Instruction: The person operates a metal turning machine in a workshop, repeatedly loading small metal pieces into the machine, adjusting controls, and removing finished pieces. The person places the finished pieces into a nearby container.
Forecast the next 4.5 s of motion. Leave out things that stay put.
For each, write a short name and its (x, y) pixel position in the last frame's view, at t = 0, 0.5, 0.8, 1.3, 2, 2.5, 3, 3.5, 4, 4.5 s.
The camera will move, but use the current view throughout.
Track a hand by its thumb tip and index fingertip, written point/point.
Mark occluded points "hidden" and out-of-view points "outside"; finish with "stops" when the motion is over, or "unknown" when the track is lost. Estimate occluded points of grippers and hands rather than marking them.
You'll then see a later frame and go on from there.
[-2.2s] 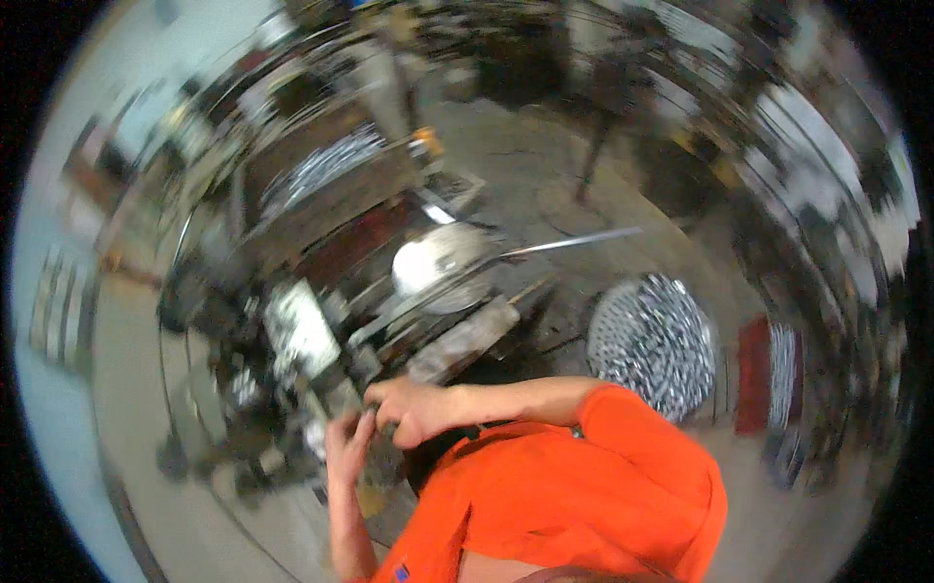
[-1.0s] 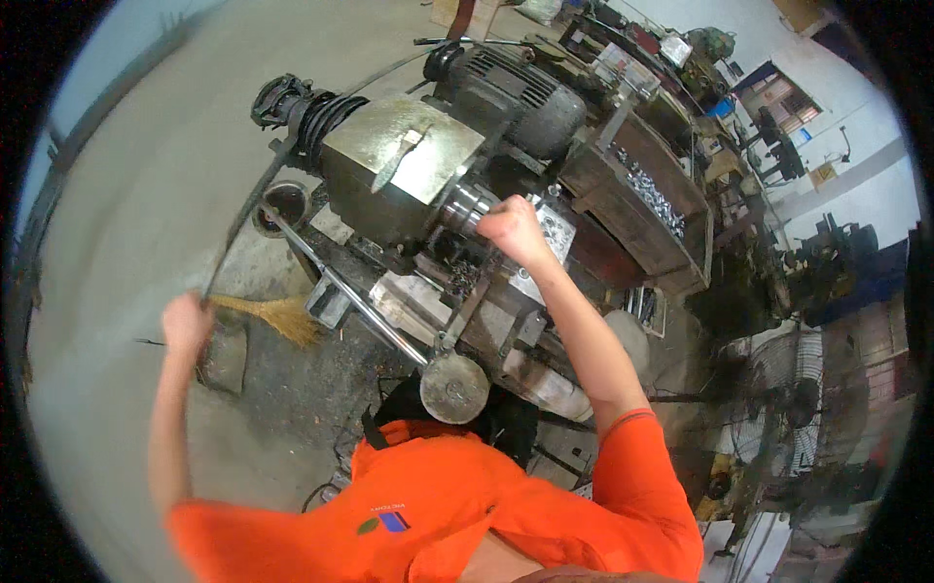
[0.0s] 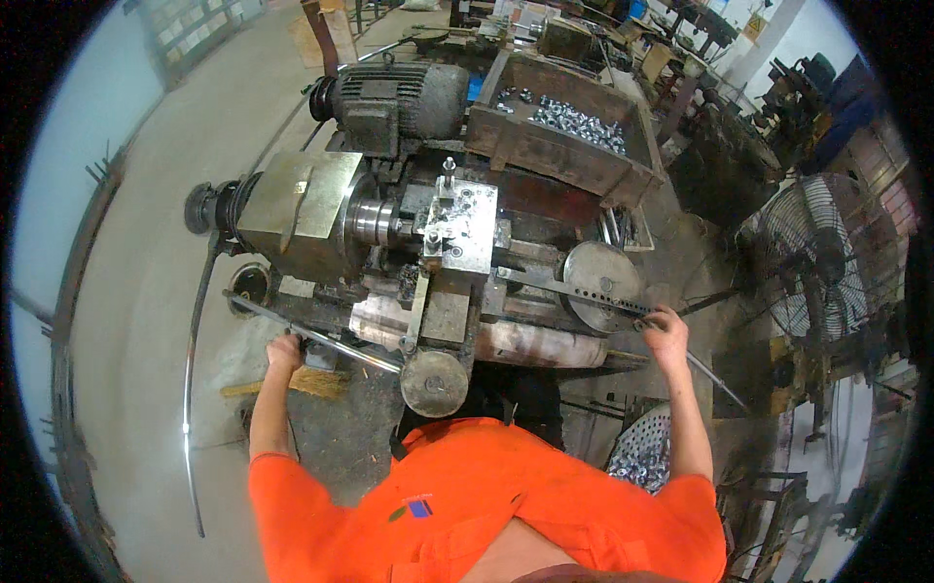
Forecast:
small shiny metal piece: (407, 227) (407, 227) (407, 227) (407, 227) (407, 227) (407, 227) (407, 227) (389, 228) (382, 226) (517, 171)
long curved chuck lever: (194, 335) (194, 335) (194, 335) (194, 335) (194, 335) (194, 335) (194, 335) (187, 338) (213, 334) (217, 305)
straight steel carriage feed lever: (709, 375) (670, 375) (625, 400) (618, 398) (697, 355) stops
left hand: (300, 355)/(296, 345) (246, 307)/(252, 314) (264, 305)/(266, 307) (265, 302)/(266, 310) (257, 318)/(266, 325) (327, 351)/(317, 357) (292, 355)/(283, 346) (183, 381)/(185, 400) (229, 395)/(214, 403) (231, 369)/(232, 368)
right hand: (649, 331)/(650, 317) (671, 393)/(678, 391) (618, 434)/(618, 433) (606, 441)/(608, 436) (650, 360)/(679, 334) (595, 399)/(599, 383) (551, 293)/(543, 268) (395, 255)/(400, 241) (389, 255)/(392, 241) (513, 185)/(522, 177)

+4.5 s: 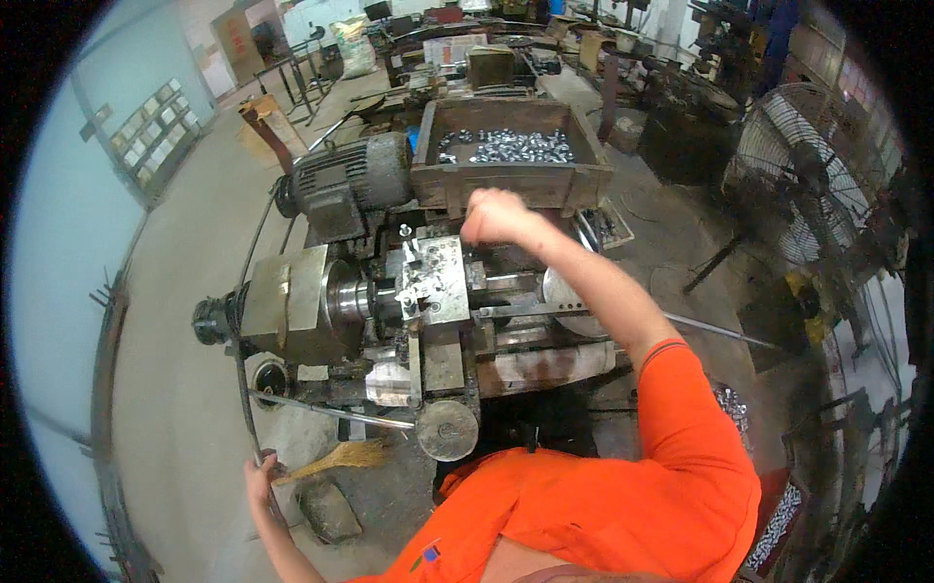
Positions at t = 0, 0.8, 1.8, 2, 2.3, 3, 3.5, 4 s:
small shiny metal piece: hidden hidden (672, 385) (560, 372) (479, 363) (379, 294) (380, 294) (389, 296)
long curved chuck lever: (245, 401) (245, 408) (249, 410) (260, 438) (260, 438) (252, 434) (235, 431) (230, 435)
left hand: (270, 454)/(272, 453) (264, 448)/(267, 440) (259, 418)/(246, 409) (377, 362)/(376, 356) (466, 364)/(481, 379) (264, 464)/(251, 458) (240, 490)/(235, 487) (235, 435)/(227, 430)
right hand: (472, 230)/(479, 219) (657, 414)/(662, 403) (670, 395)/(671, 392) (566, 399)/(556, 386) (501, 392)/(478, 381) (393, 302)/(395, 294) (385, 300)/(396, 293) (445, 313)/(441, 302)

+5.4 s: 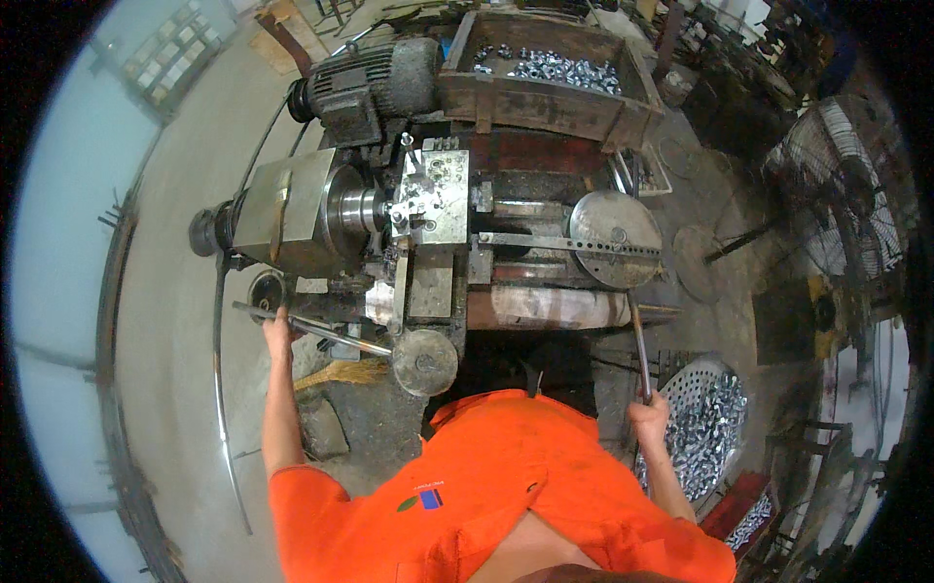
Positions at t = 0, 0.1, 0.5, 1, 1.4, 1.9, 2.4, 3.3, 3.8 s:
long curved chuck lever: (216, 354) (216, 354) (216, 354) (216, 354) (216, 354) (216, 354) (223, 359) (247, 376) (242, 386)
straight steel carriage feed lever: (642, 361) (641, 362) (702, 326) (732, 309) (732, 309) (732, 309) (732, 309) (732, 309) (725, 299)
left hand: (283, 305)/(283, 312) (283, 304)/(286, 312) (288, 305)/(291, 310) (337, 336)/(325, 337) (352, 348)/(340, 346) (244, 354)/(237, 343) (219, 434)/(235, 444) (265, 402)/(260, 413) (259, 410)/(261, 421)
right hand: (638, 400)/(641, 404) (634, 401)/(639, 402) (709, 340)/(721, 324) (635, 359)/(647, 332) (625, 346)/(626, 330) (430, 225)/(416, 207) (381, 230)/(386, 217) (547, 91)/(535, 55) (715, 306)/(723, 278)

